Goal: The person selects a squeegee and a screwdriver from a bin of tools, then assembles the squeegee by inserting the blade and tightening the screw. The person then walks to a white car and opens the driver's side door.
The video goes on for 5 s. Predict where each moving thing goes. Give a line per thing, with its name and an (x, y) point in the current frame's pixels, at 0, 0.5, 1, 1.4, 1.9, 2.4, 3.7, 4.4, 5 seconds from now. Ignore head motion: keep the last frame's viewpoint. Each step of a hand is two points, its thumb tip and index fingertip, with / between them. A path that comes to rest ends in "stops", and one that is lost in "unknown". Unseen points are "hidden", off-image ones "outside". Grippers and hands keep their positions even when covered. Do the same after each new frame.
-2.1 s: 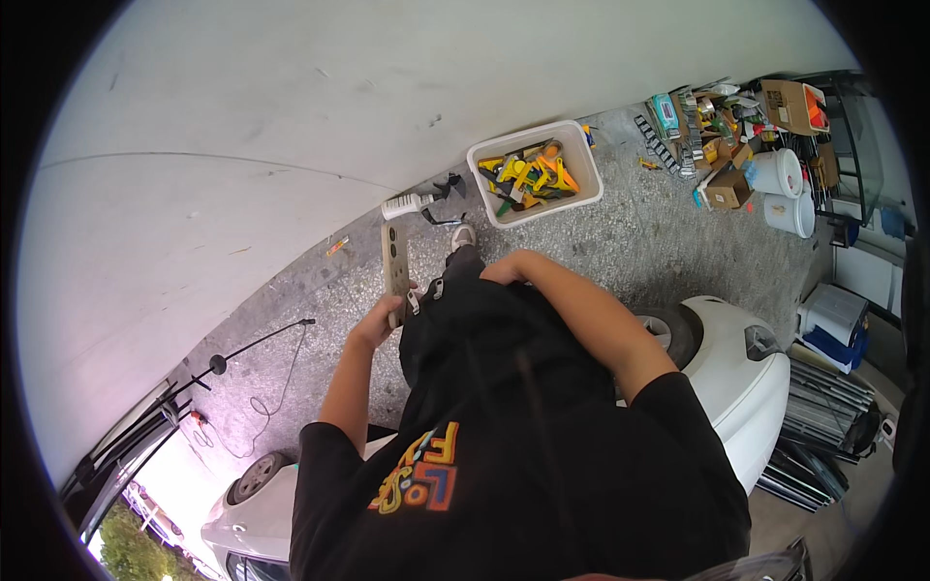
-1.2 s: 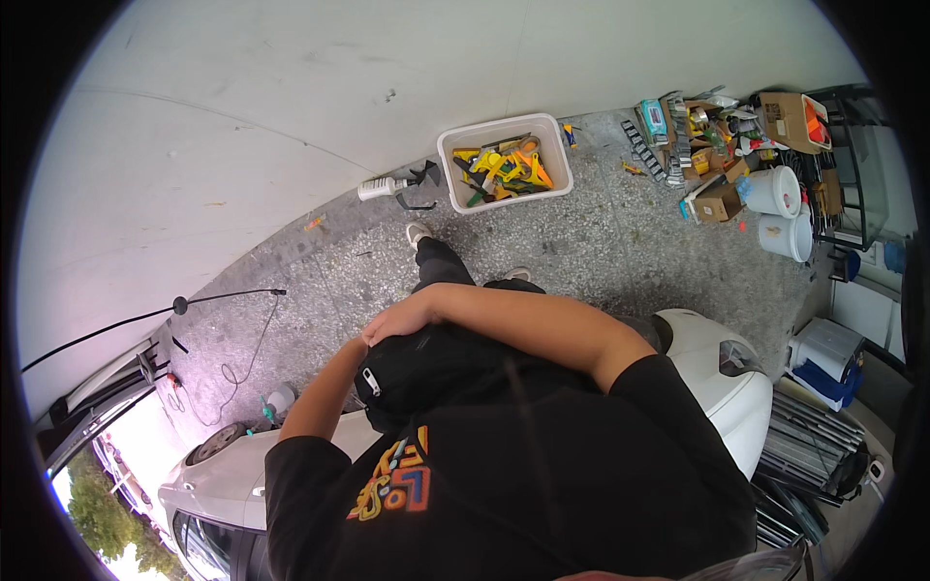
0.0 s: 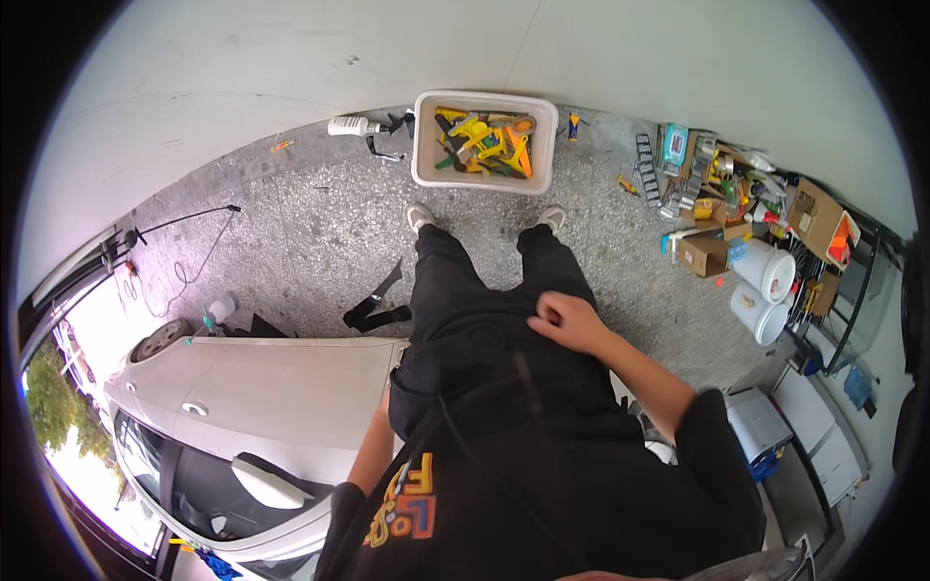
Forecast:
yellow T-shaped squeegee: (484, 139) (484, 139) (484, 139) (484, 139) (475, 138) (471, 138) (541, 123) stops
yellow blade case with red label: hidden hidden hidden hidden hidden hidden (487, 124) (487, 121) (470, 152)
left hand: (428, 363)/(436, 358) (430, 331)/(437, 329) (424, 368)/(431, 367) (403, 360)/(408, 360) (473, 176)/(466, 175) (461, 180)/(457, 173) (497, 199)/(486, 196) (469, 203)/(463, 200) (465, 158)/(455, 150)
right hand: (532, 324)/(551, 321) (551, 360)/(560, 350) (543, 381)/(545, 382) (505, 316)/(504, 316) (496, 127)/(503, 126) (490, 145)/(501, 136) (500, 132)/(497, 127) (490, 126)/(490, 123) (476, 156)/(466, 149)

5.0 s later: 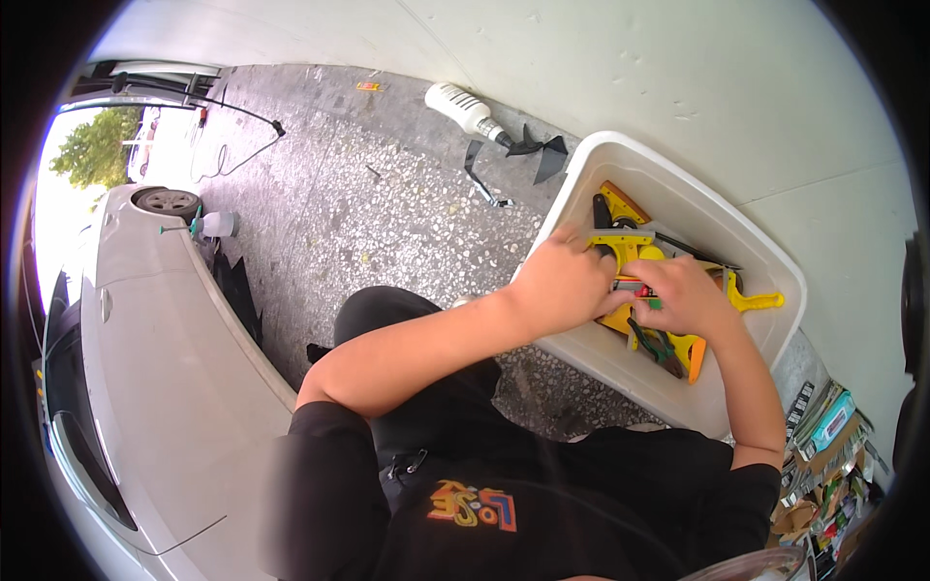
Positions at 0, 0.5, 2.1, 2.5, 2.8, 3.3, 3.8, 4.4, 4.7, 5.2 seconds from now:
yellow blade case with red label: (369, 86) (369, 86) (369, 86) (369, 86) (372, 93) (372, 107) (409, 93) (571, 203) (611, 274) (579, 303)
snap-off metal blade: hidden hidden hidden hidden hidden hidden hidden (426, 133) (450, 148) (455, 157)
yellow blade case with red label: (634, 288) (682, 253) hidden hidden hidden hidden hidden hidden hidden hidden
left hand: (616, 293)/(608, 263) (637, 281)/(623, 276) (368, 162)/(367, 164) (367, 110)/(372, 101) (386, 108)/(391, 98) (381, 124)/(379, 119) (409, 108)/(419, 99) (422, 112)/(420, 109) (435, 150)/(437, 140) (440, 160)/(440, 154)
right hand: (637, 302)/(629, 274) (680, 280)/(665, 256) (637, 214)/(637, 187) unknown

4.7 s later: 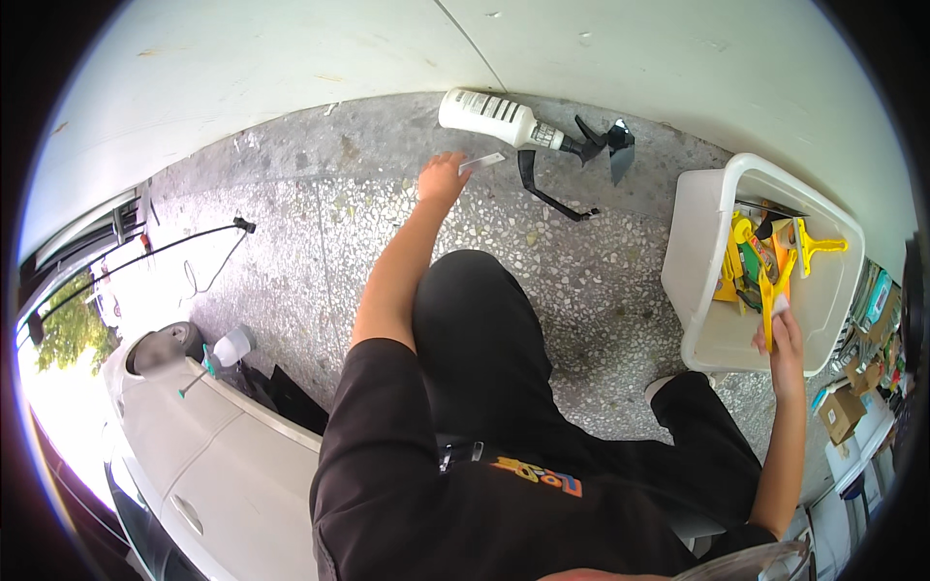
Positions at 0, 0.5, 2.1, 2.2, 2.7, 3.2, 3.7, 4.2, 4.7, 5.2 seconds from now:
yellow blade case with red label: (770, 305) (770, 357) (799, 353) (795, 355) (803, 356) (795, 358) (801, 356) (798, 356) (801, 337) (804, 316)
snap-off metal blade: (482, 161) (484, 166) (732, 357) (733, 357) (745, 351) (756, 371) (771, 364) (769, 339) (778, 334) (782, 318)
left hand: (468, 170)/(463, 158) (471, 177)/(466, 169) (732, 385)/(728, 373) (730, 382)/(728, 368) (739, 378)/(739, 360) (748, 401)/(760, 369) (758, 381)/(759, 372) (770, 354)/(771, 331) (772, 342)/(779, 327) (773, 327)/(774, 322)
right hand: (777, 314)/(764, 306) (775, 368)/(764, 352) (788, 363)/(808, 338) (785, 364)/(806, 339) (791, 367)/(811, 340) (789, 369)/(809, 347) (790, 370)/(817, 355) (794, 373)/(818, 355) (802, 358)/(826, 342) (800, 343)/(822, 325)

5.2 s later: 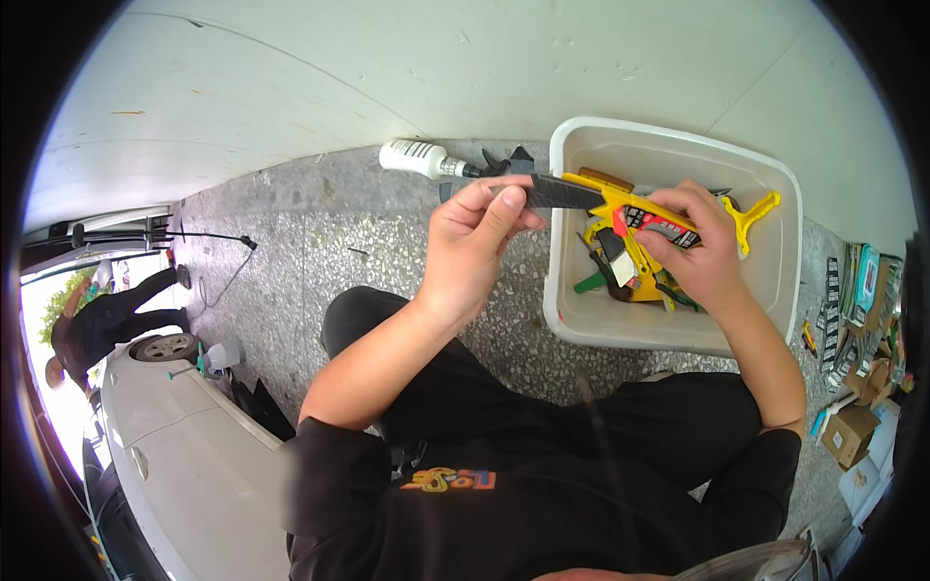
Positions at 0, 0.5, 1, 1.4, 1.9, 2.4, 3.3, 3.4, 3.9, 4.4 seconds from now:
yellow blade case with red label: (639, 214) (689, 188) (674, 187) (765, 190) (804, 335) (798, 296) stops
snap-off metal blade: (549, 192) (505, 166) (573, 200) (567, 274) (668, 298) (653, 269) (561, 313) stops
scraper with blue and yellow handle: hidden hidden hidden hidden (761, 317) (725, 297) (608, 245) (595, 248) (597, 253) (665, 207)
left hand: (516, 191)/(525, 192) (442, 155)/(446, 175) (501, 181)/(510, 202) (536, 250)/(530, 257) (595, 254)/(592, 262) (585, 232)/(581, 236) (532, 301)/(522, 295) (534, 304)/(525, 298) (536, 303)/(530, 291) (540, 219)/(548, 213)
right hand: (638, 239)/(654, 205) (677, 227)/(676, 207) (620, 224)/(615, 216) (726, 191)/(727, 200) (783, 337)/(787, 340) (748, 309)/(754, 304) (615, 255)/(616, 240) (600, 259)/(605, 243) (605, 273)/(610, 255) (644, 225)/(649, 216)

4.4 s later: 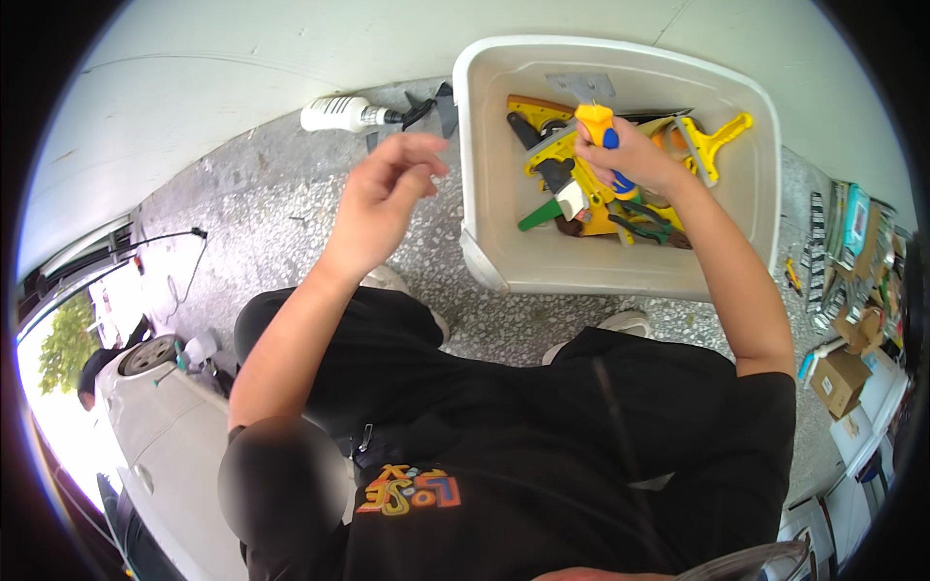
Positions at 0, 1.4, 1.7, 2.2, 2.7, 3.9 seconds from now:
scraper with blue and yellow handle: (599, 128) (588, 77) (475, 142) (348, 226) (310, 208) (247, 269)
black-handled screwdriver: hidden (536, 159) (482, 314) (494, 278) (512, 220) (484, 136)
left hand: (433, 161)/(445, 152) (472, 160)/(472, 131) (469, 146)/(529, 114) (215, 187)/(402, 186) (317, 98)/(277, 54) (270, 119)/(307, 98)
right hand: (579, 151)/(586, 141) (554, 104)/(545, 85) (476, 218)/(446, 192) (469, 319)/(434, 295) (538, 92)/(423, 122) (526, 175)/(490, 97)

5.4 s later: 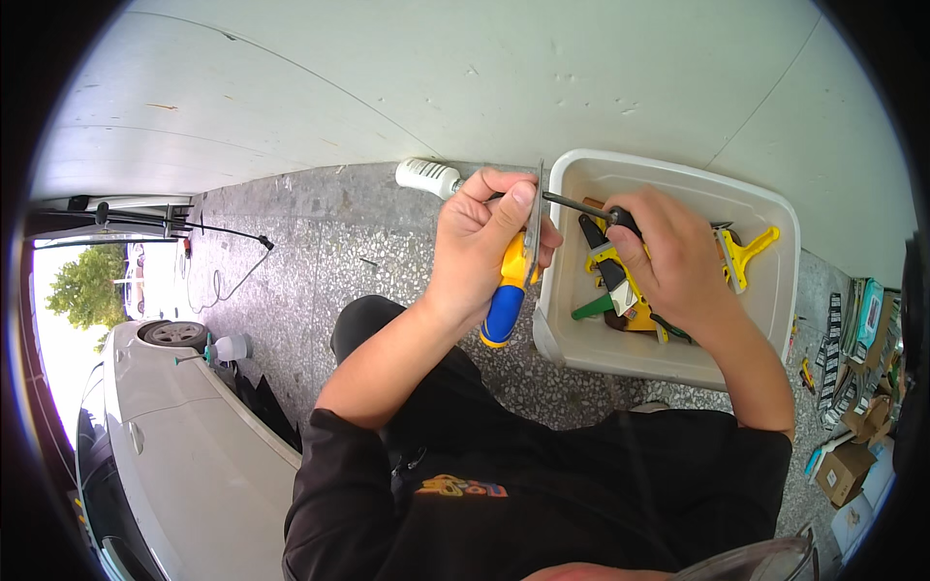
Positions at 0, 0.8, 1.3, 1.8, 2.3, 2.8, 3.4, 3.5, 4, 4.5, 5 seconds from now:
snap-off metal blade: (545, 338) (545, 338) (545, 338) (545, 338) (545, 338) (545, 338) (545, 338) (545, 338) (545, 338) (557, 356) hidden
scraper with blue and yellow handle: (516, 264) (520, 257) (521, 254) (530, 250) (532, 232) (558, 247) (556, 238) (553, 233) (580, 204) (662, 229) (660, 244)
black-handled screwdriver: (607, 216) (628, 252) (630, 248) (624, 284) (624, 257) (635, 288) (641, 201) (641, 206) (635, 258) (684, 248) (679, 252)
left hand: (520, 188)/(530, 190) (519, 208)/(546, 162) (510, 217)/(539, 162) (557, 288)/(551, 186) (571, 254)/(561, 176) (586, 307)/(603, 217) (573, 184)/(563, 164) (565, 182)/(559, 164) (574, 176)/(543, 133) (545, 341)/(565, 332) (548, 340)/(552, 338)
right hand: (606, 235)/(624, 209) (622, 277)/(640, 237) (626, 269)/(636, 237) (592, 302)/(614, 290) (594, 283)/(612, 273) (595, 299)/(596, 297) (627, 220)/(647, 193) (632, 216)/(650, 193) (582, 249)/(570, 216) (644, 244)/(642, 236) (638, 254)/(638, 257)

